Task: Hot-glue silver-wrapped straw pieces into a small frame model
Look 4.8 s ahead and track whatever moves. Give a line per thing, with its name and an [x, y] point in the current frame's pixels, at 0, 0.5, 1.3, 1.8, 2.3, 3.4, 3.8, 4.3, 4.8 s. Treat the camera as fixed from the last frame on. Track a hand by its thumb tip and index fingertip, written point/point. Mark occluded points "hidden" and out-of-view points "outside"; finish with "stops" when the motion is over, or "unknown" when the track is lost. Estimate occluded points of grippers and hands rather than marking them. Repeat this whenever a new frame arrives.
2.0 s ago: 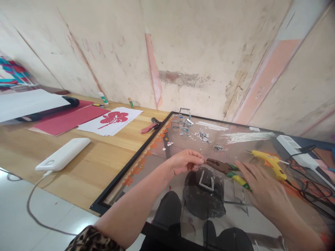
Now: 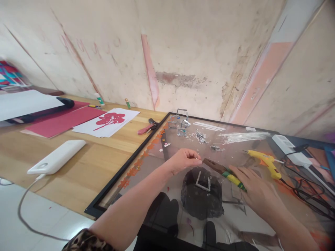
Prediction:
right hand: [244, 183]/[231, 167] [247, 183]/[233, 164] [246, 182]/[232, 165] [245, 182]/[231, 165] [245, 183]/[230, 168] [245, 187]/[227, 170] [241, 188]/[227, 173] stops

